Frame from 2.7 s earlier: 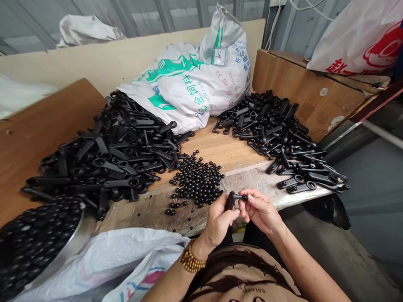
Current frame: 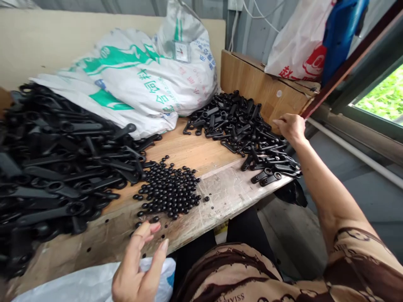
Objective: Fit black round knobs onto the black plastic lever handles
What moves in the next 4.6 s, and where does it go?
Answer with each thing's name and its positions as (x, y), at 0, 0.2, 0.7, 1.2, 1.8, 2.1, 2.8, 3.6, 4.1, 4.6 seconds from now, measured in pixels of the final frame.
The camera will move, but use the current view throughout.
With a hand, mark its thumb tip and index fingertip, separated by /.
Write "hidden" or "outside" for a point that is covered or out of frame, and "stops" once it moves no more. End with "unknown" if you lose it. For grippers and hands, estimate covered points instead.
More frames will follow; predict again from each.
black plastic lever handle: hidden hidden hidden (126, 172) (130, 264) (108, 269) (175, 209) (202, 206) (218, 190) hidden
black round knob: hidden hidden hidden hidden hidden (165, 158) (182, 202) (212, 199) (227, 179) hidden
left hand: (165, 243)/(150, 222) (149, 251)/(138, 233) (107, 261)/(90, 254) (95, 271)/(89, 260) (139, 273)/(150, 253) (125, 268)/(132, 256) (179, 210)/(185, 206) (203, 209)/(204, 198) (219, 202)/(206, 180) (120, 247)/(77, 246)
right hand: (277, 119)/(279, 124) (241, 138)/(243, 137) (148, 165)/(150, 166) (138, 166)/(146, 170) (155, 170)/(152, 167) (167, 159)/(163, 159) (186, 204)/(182, 199) (213, 202)/(210, 203) (231, 177)/(229, 180) unknown

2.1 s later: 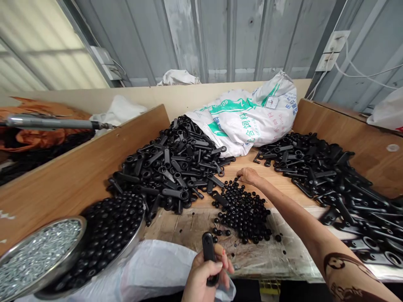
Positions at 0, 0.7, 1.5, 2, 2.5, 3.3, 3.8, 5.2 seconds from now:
black plastic lever handle: (210, 256) (262, 230) (287, 241) (312, 232) hidden hidden hidden hidden
black round knob: (239, 177) (279, 227) (303, 239) (323, 224) hidden hidden hidden hidden
black plastic lever handle: (217, 181) (217, 181) (217, 181) (217, 181) (217, 181) (218, 189) (247, 295) (275, 251)
left hand: (222, 263)/(224, 255) (267, 233)/(269, 231) (286, 245)/(284, 232) (306, 247)/(292, 214) (216, 241)/(195, 224) (199, 240)/(188, 225) (219, 266)/(250, 254) (288, 259)/(290, 261)
right hand: (241, 179)/(237, 178) (285, 231)/(278, 224) (306, 244)/(300, 243) (331, 225)/(322, 226) unknown

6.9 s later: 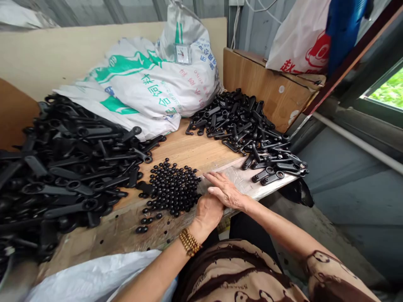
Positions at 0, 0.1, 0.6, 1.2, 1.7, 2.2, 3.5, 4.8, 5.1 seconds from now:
black plastic lever handle: (145, 188) (145, 188) (145, 188) (145, 188) (143, 189) (155, 264) (197, 206) hidden (240, 162)
right hand: (209, 190)/(203, 177) (211, 193)/(205, 180) (265, 132)/(266, 127) (152, 182)/(154, 181) (143, 186)/(145, 186) (144, 277)/(140, 277) (209, 202)/(206, 201) (222, 194)/(214, 188) (252, 168)/(246, 163)

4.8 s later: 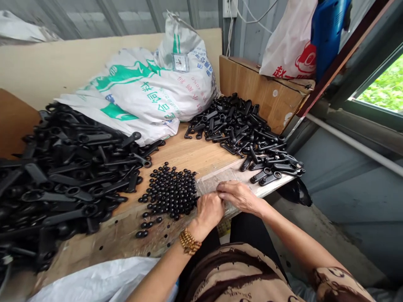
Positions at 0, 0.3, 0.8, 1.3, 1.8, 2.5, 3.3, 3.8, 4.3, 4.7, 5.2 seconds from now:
black plastic lever handle: hidden hidden hidden hidden (122, 185) (163, 259) (167, 234) (186, 214) (193, 213) (195, 212) (202, 213)
black round knob: hidden hidden hidden hidden hidden hidden (194, 173) (194, 206) (201, 209) (205, 208) (211, 209)
left hand: (220, 199)/(223, 202) (220, 197)/(212, 174) (161, 231)/(156, 218) (107, 259)/(98, 253) (107, 261)/(106, 251) (175, 265)/(184, 250) (175, 236)/(181, 230) (191, 215)/(195, 213) (200, 212)/(202, 214) (197, 213)/(201, 207) (198, 215)/(202, 204)
right hand: (220, 195)/(213, 190) (248, 169)/(243, 164) (267, 131)/(269, 131) (132, 197)/(138, 198) (120, 190)/(124, 187) (161, 253)/(162, 258) (196, 175)/(195, 176) (199, 208)/(188, 210) (199, 216)/(196, 211) (203, 215)/(202, 210) (209, 213)/(208, 212)

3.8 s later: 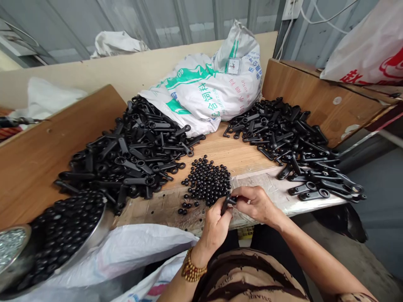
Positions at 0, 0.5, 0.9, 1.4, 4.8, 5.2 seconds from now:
black plastic lever handle: (226, 206) (232, 206) (234, 206) (241, 209) hidden hidden
black round knob: (236, 200) (244, 205) (246, 205) (251, 208) hidden hidden
black plastic lever handle: hidden hidden hidden hidden (179, 171) (181, 208)
left hand: (231, 208)/(233, 207) (240, 207)/(240, 210) (236, 207)/(240, 203) (236, 209)/(240, 200) (139, 211)/(152, 202) (185, 198)/(190, 192)
right hand: (240, 203)/(230, 202) (243, 211)/(239, 205) (244, 211)/(242, 206) (249, 211)/(247, 209) (182, 166)/(187, 173) (192, 225)/(189, 216)

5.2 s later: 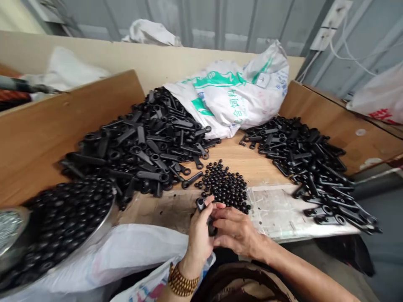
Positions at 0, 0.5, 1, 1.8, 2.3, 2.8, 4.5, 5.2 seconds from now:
black plastic lever handle: (205, 215) (224, 225) (238, 224) (261, 220) (267, 224) (290, 214) hidden hidden
black round knob: hidden (251, 208) (253, 207) (277, 221) (277, 224) hidden hidden hidden
left hand: (212, 204)/(212, 197) (235, 230)/(231, 213) (249, 231)/(247, 224) (261, 221)/(262, 210) (260, 223)/(259, 208) (276, 215)/(277, 203) unknown
right hand: (220, 236)/(215, 225) (257, 212)/(252, 208) (257, 209)/(253, 210) (279, 219)/(272, 218) (279, 219)/(273, 221) (315, 210)/(311, 198) (337, 194)/(334, 186) (196, 179)/(196, 179)

